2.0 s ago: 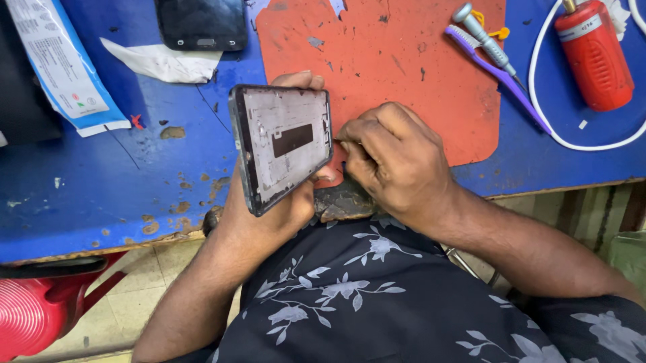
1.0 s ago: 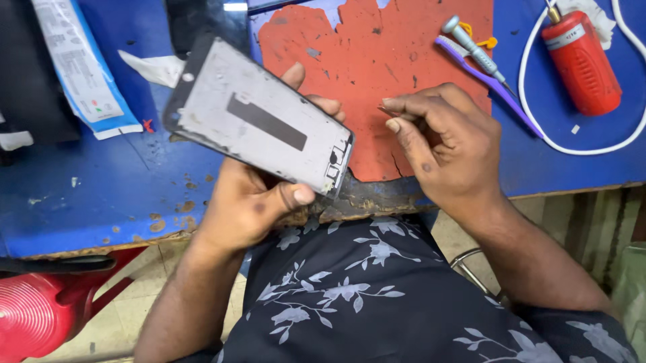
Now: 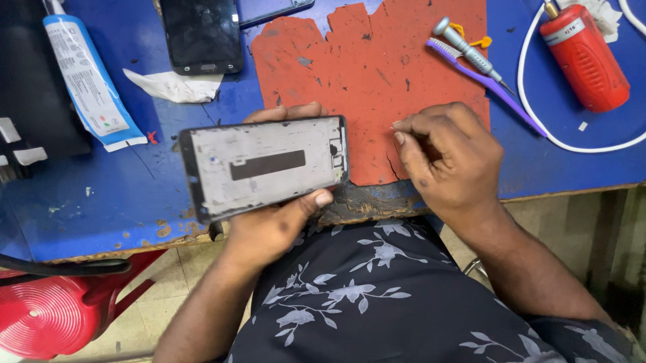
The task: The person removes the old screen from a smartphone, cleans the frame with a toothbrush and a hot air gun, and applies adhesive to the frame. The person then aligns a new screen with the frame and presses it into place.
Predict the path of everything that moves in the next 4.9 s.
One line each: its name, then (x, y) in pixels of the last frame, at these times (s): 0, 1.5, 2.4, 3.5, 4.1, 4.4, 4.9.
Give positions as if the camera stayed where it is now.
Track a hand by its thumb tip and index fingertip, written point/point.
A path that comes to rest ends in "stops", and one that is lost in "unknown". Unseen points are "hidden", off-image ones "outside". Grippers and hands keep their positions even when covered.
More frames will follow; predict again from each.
smartphone frame with grey inner plate: (266, 166) (343, 158) (344, 151) stops
small flat metal blade: (395, 128) (376, 134) (351, 147) (297, 163) stops
left hand: (333, 194)/(285, 115) (346, 204)/(293, 140) (325, 215)/(274, 152) (323, 214)/(317, 190) (324, 215)/(317, 196) (325, 214)/(317, 202) (326, 216)/(318, 202)
right hand: (405, 131)/(406, 126) (382, 139)/(383, 132) (360, 153)/(361, 144) (305, 163)/(304, 153) (309, 162)/(311, 157) (309, 167)/(310, 162) (307, 168)/(308, 160)

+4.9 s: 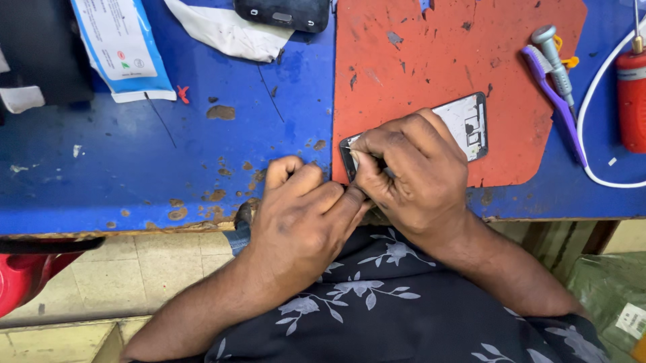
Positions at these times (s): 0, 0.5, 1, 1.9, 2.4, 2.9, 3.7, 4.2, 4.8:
smartphone frame with grey inner plate: (414, 140) (414, 140) (414, 140) (414, 140) (414, 140) (414, 140) (414, 140) (414, 140) (424, 116)
small flat metal blade: (349, 147) (351, 146) (353, 144) (417, 115) (462, 99) (475, 101) (374, 133) (458, 93) (530, 126)
left hand: (366, 207)/(362, 191) (366, 207)/(361, 192) (366, 205)/(361, 191) (369, 201)/(370, 170) (367, 202)/(371, 169) (364, 202)/(367, 170) (366, 204)/(367, 171) (361, 199)/(363, 169) (380, 187)/(371, 119)
right hand: (356, 150)/(364, 143) (362, 146)/(368, 143) (360, 141)/(367, 140) (418, 119)/(434, 125) (464, 106)/(477, 110) (479, 100)/(484, 107) (382, 142)/(393, 139) (461, 108)/(471, 116) (536, 138)/(539, 118)

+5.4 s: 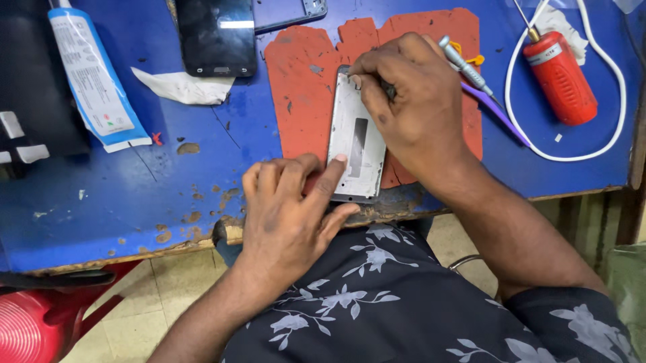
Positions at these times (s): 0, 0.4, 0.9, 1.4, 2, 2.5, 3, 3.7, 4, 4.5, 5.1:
smartphone frame with grey inner plate: (359, 136) (353, 130) (353, 130) (353, 130) (353, 130) (353, 130) (351, 128) stops
small flat metal blade: (352, 78) (342, 77) (339, 79) (336, 102) (334, 132) (339, 106) (331, 153) (322, 192) (328, 166) (326, 196) (424, 153)
left hand: (354, 208)/(339, 161) (345, 204)/(341, 162) (343, 202)/(340, 162) (341, 202)/(339, 161) (340, 199)/(336, 163) (340, 200)/(335, 162) (339, 198)/(308, 131) (333, 205)/(309, 130) (339, 205)/(306, 128) (334, 207)/(306, 134) (357, 188)/(330, 126)
right hand: (365, 79)/(363, 73) (354, 81)/(352, 77) (350, 80)/(349, 80) (351, 107)/(346, 99) (348, 132)/(343, 125) (354, 114)/(351, 105) (347, 159)/(340, 147) (337, 195)/(332, 183) (343, 170)/(337, 159) (348, 199)/(337, 186) (453, 133)/(455, 127)

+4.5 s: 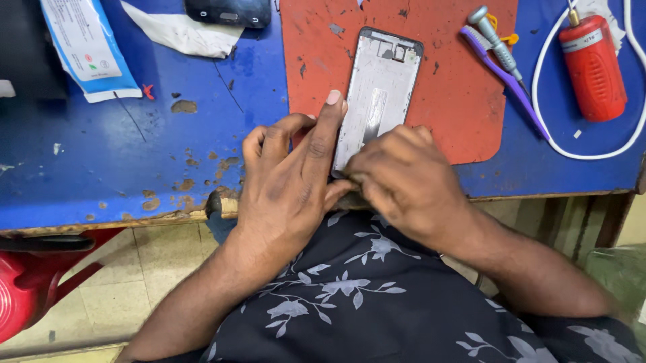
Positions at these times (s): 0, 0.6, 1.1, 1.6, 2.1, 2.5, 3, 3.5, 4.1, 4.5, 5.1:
smartphone frame with grey inner plate: (378, 106) (371, 101) (338, 122) (334, 158) (309, 150) (163, 103) (319, 142) (325, 137) (328, 131) (266, 96) (275, 101)
small flat metal blade: (345, 174) (455, 137) stops
purple toothbrush: (509, 80) (509, 80) (539, 61) (412, 83) (355, 86) (410, 137) (360, 95) (357, 105) (365, 92) (322, 171) (490, 61)
left hand: (349, 189)/(331, 104) (376, 170)/(361, 96) (361, 193)/(277, 74) (235, 171)/(336, 18) (174, 188)/(298, 13) outside (226, 182)/outside (243, 196)/outside (202, 117)/outside (77, 32)/outside (126, 24)/outside
right hand: (365, 181)/(356, 166) (482, 121)/(487, 114) (533, 97)/(541, 79) (427, 112)/(440, 102) (401, 119)/(418, 114) (422, 159)/(429, 155) (376, 120)/(387, 116) (382, 125)/(395, 129) (385, 129)/(397, 126) (351, 200)/(351, 186) (508, 82)/(524, 73)

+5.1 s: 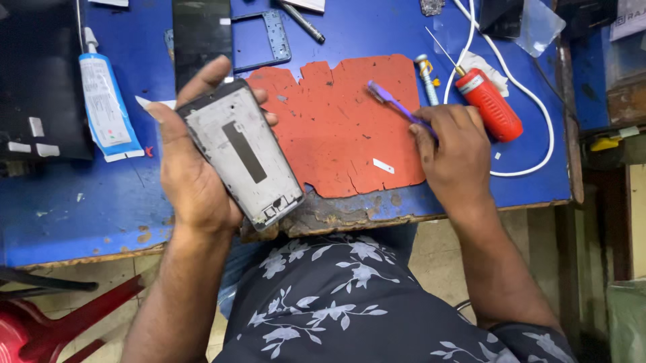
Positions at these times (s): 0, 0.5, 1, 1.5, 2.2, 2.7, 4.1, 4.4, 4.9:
smartphone frame with grey inner plate: (242, 153) (271, 152) (314, 153) (319, 151) stops
small flat metal blade: (384, 165) (376, 168) (383, 152) (384, 139) (304, 93) (301, 93) (389, 130) stops
red rotary tool with thin metal rod: (489, 104) (489, 104) (489, 104) (489, 104) (489, 104) (489, 104) (402, 191) (374, 214) (418, 172)
left hand: (144, 110)/(220, 66) (221, 86)/(267, 73) (311, 79)/(327, 87) (300, 116)/(302, 87) (315, 210)/(310, 164) (310, 206)/(305, 163) (288, 181)/(296, 163) (263, 187)/(257, 186) (138, 181)/(145, 166)
right hand: (412, 123)/(419, 115) (380, 170)/(386, 165) (383, 159)/(392, 156) (390, 145)/(387, 136) (319, 98)/(316, 91) (318, 102)/(315, 100) (396, 194)/(396, 152) (370, 227)/(361, 185) (393, 180)/(409, 143)

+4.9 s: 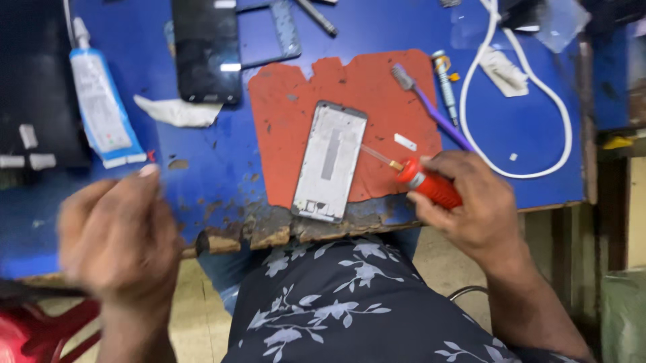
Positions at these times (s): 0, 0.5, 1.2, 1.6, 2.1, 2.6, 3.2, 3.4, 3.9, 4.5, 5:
red rotary tool with thin metal rod: (432, 185) (416, 160) (416, 164) (418, 164) (414, 162) (420, 157) (417, 157) (418, 157) (418, 156) (418, 161) (415, 174)
left hand: (139, 199)/(146, 182) (344, 205)/(328, 149) (360, 177)/(339, 120) (359, 175)/(341, 118) (358, 171)/(339, 112) (356, 175)/(338, 114) (346, 239)/(323, 163) (344, 240)/(320, 163) (344, 237)/(315, 161) (343, 236)/(310, 159) (340, 239)/(297, 150)
right hand: (407, 195)/(428, 160) (399, 168)/(409, 137) (395, 169)/(407, 138) (396, 170)/(408, 137) (394, 169)/(405, 137) (401, 165)/(408, 130) (402, 162)/(404, 134) (403, 161)/(404, 132) (400, 160)/(404, 136) (404, 162)/(402, 138) (400, 176)/(399, 155)

